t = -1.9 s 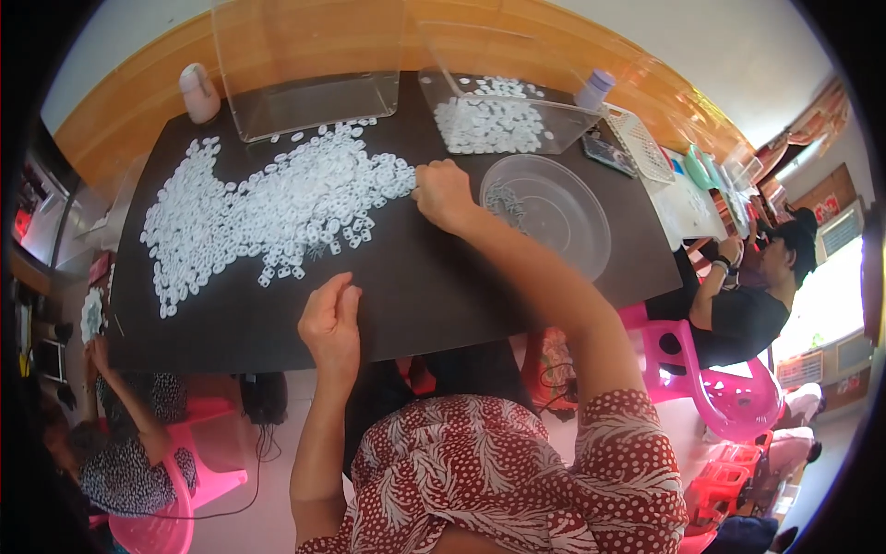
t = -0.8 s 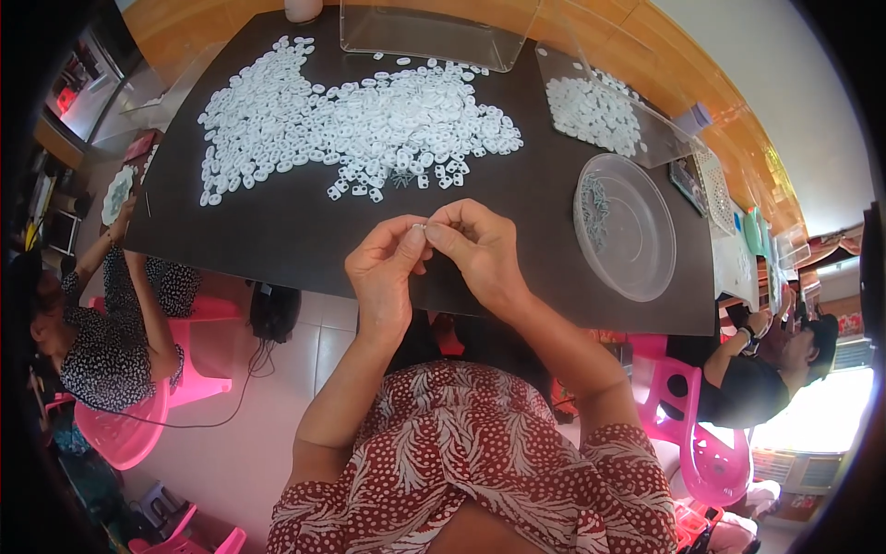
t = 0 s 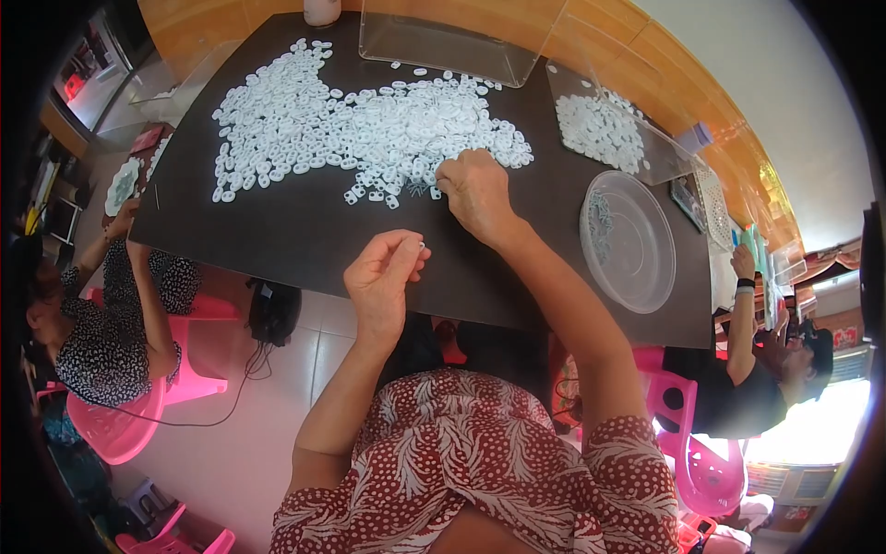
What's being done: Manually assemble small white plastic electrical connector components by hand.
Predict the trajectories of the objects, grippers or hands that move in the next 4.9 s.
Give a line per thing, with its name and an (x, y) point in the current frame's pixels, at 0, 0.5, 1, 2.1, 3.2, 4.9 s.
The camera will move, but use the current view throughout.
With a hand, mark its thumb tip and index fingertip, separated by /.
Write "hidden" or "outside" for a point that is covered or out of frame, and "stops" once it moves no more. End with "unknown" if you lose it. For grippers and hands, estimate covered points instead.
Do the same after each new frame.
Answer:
small white plastic two-hole insert: (421, 245) (421, 243) (416, 243) (437, 262) (431, 259) (426, 243)
tiny metal spring: hidden hidden hidden (444, 265) (437, 261) (435, 240)
left hand: (412, 240)/(419, 236) (413, 240)/(418, 234) (405, 236)/(411, 233) (440, 264)/(442, 256) (433, 263)/(431, 255) (425, 246)/(427, 229)
right hand: (446, 179)/(447, 179) (448, 183)/(450, 183) (440, 186)/(444, 187) (451, 267)/(451, 254) (443, 262)/(444, 251) (426, 173)/(440, 174)

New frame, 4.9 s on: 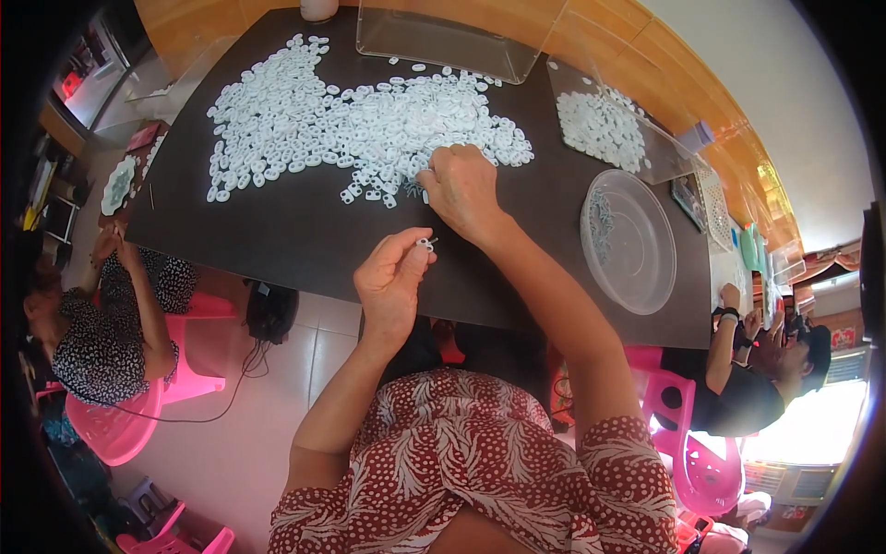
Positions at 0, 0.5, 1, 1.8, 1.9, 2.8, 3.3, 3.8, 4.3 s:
small white plastic two-hole insert: (425, 244) (425, 245) (424, 246) hidden hidden (431, 254) (431, 259) (433, 263) (434, 267)
white oval plastic connector shell: hidden (434, 180) (431, 177) (440, 169) (442, 166) (445, 240) (453, 251) stops
tiny metal spring: (433, 241) (433, 241) (433, 241) hidden hidden (438, 250) (439, 255) (441, 260) (439, 263)
right hand: (425, 171)/(440, 173) (451, 173)/(452, 173) (439, 179)/(438, 174) (445, 180)/(447, 163) (445, 177)/(447, 160) (451, 236)/(444, 229) (462, 244)/(453, 239) (462, 247)/(450, 240) (457, 251)/(450, 243)

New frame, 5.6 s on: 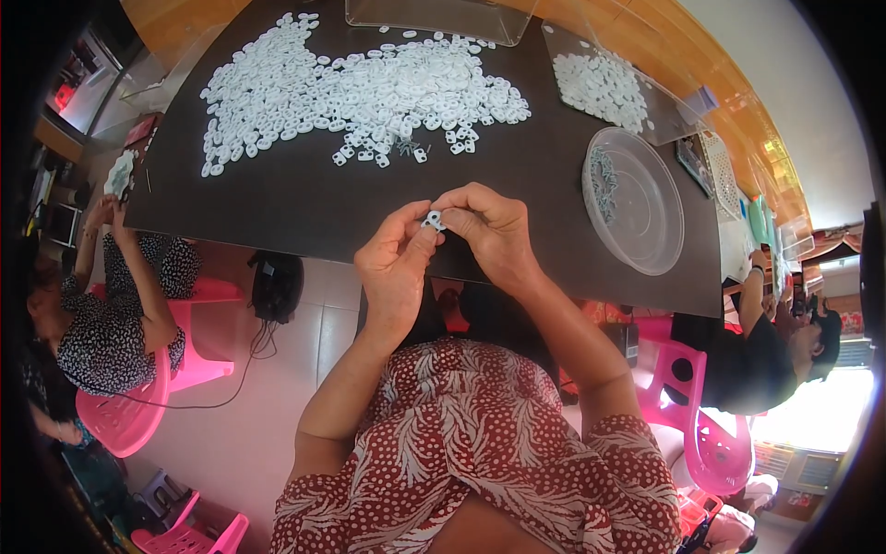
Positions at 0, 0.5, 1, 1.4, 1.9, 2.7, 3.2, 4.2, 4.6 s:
small white plastic two-hole insert: (428, 224) (434, 221) (451, 221) (467, 221) (473, 225) (457, 226) (456, 227) (449, 240) (446, 250)
white oval plastic connector shell: (435, 219) (438, 215) (452, 211) (468, 211) (471, 215) (457, 218) (455, 216) (449, 233) (445, 245)
left hand: (431, 226)/(427, 203) (433, 220)/(434, 202) (440, 213)/(445, 195) (454, 214)/(457, 196) (459, 219)/(461, 197) (442, 217)/(446, 207) (442, 222)/(448, 203) (433, 241)/(439, 223) (432, 253)/(438, 238)
right hand: (447, 215)/(441, 208) (450, 213)/(444, 207) (458, 231)/(459, 201) (471, 230)/(477, 200) (468, 238)/(482, 205) (455, 232)/(465, 206) (455, 238)/(465, 207) (439, 243)/(456, 223) (434, 250)/(452, 230)

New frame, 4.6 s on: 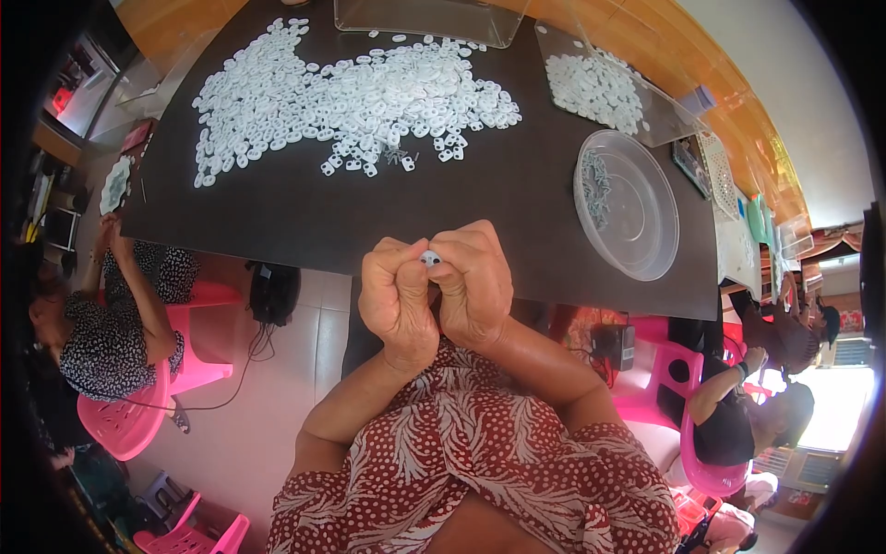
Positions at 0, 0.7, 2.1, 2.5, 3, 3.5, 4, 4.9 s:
small white plastic two-hole insert: (432, 263) (548, 167) hidden hidden hidden hidden hidden hidden
white oval plastic connector shell: (431, 258) (549, 164) hidden hidden hidden hidden hidden hidden
small white plastic two-hole insert: hidden hidden (447, 186) (444, 202) (433, 208) (435, 218) (431, 217) (425, 215)
left hand: (417, 266)/(424, 250) (429, 223)/(427, 199) (445, 173)/(444, 189) (438, 189)/(440, 201) (433, 202)/(432, 198) (428, 210)/(429, 207) unknown
right hand: (419, 262)/(437, 243) (555, 175)/(564, 160) (468, 186)/(468, 182) (451, 201)/(454, 201) (464, 189)/(462, 178) (445, 125)/(443, 118) (428, 154)/(423, 151) (453, 217)/(453, 207)

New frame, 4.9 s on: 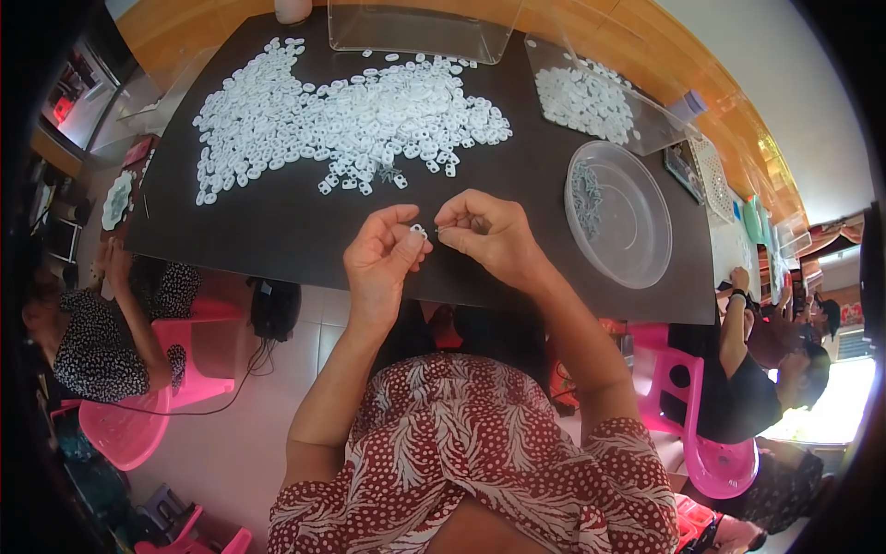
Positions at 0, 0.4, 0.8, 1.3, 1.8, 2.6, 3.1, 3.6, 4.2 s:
small white plastic two-hole insert: (418, 231) (428, 242) (430, 247) (426, 247) (420, 240) (415, 231) (413, 230) stops
tiny metal spring: (436, 230) (440, 239) (437, 248) (433, 247) (427, 240) (424, 232) (423, 227) (420, 225) (416, 223)
white oval plastic connector shell: hidden hidden hidden hidden hidden hidden hidden (430, 157) (428, 213)
left hand: (419, 231)/(419, 221) (430, 242)/(431, 236) (432, 248)/(434, 240) (430, 248)/(427, 247) (423, 240)/(426, 237) (419, 232)/(421, 227) (412, 231)/(414, 222) unknown
right hand: (446, 232)/(445, 223) (449, 241)/(450, 231) (444, 248)/(444, 238) (437, 251)/(438, 239) (439, 235)/(438, 231) (428, 230)/(434, 232) (455, 151)/(453, 141) (434, 156)/(436, 145) (439, 213)/(429, 201)

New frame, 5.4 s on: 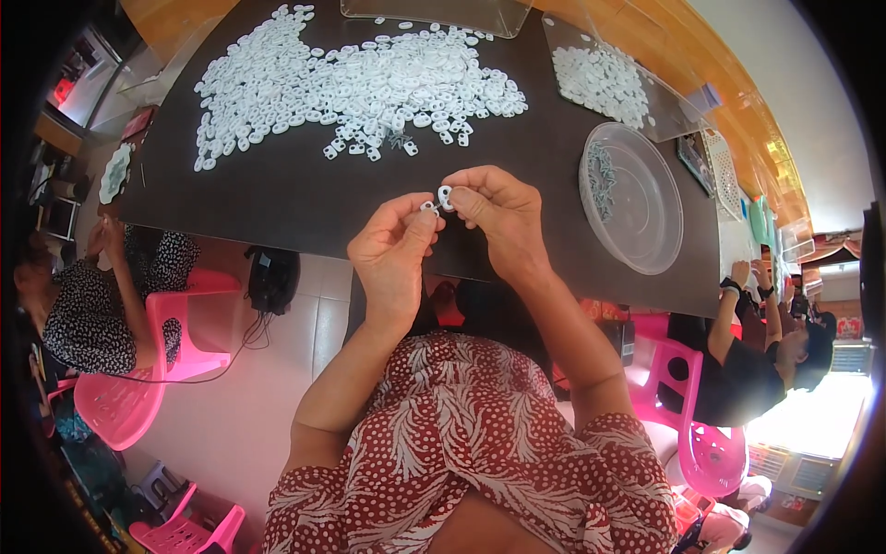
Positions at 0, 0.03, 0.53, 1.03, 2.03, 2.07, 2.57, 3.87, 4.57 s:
small white plastic two-hole insert: (429, 208) (429, 208) (424, 210) (426, 212) (435, 214) (434, 214) (436, 220) (433, 230) (434, 244)
white oval plastic connector shell: (446, 198) (446, 198) (443, 201) (437, 207) (438, 208) (438, 208) (438, 210) (432, 220) (433, 237)
left hand: (428, 211)/(428, 197) (428, 212)/(429, 197) (425, 214)/(427, 201) (430, 215)/(430, 201) (430, 212)/(431, 196) (430, 211)/(431, 196) (424, 209)/(428, 198) (416, 224)/(420, 204) (416, 245)/(423, 227)
right hand: (457, 194)/(447, 183) (457, 194)/(447, 184) (454, 196)/(445, 187) (451, 205)/(441, 195) (449, 217)/(443, 205) (448, 219)/(443, 205) (443, 229)/(446, 201) (430, 243)/(441, 210) (424, 246)/(442, 225)

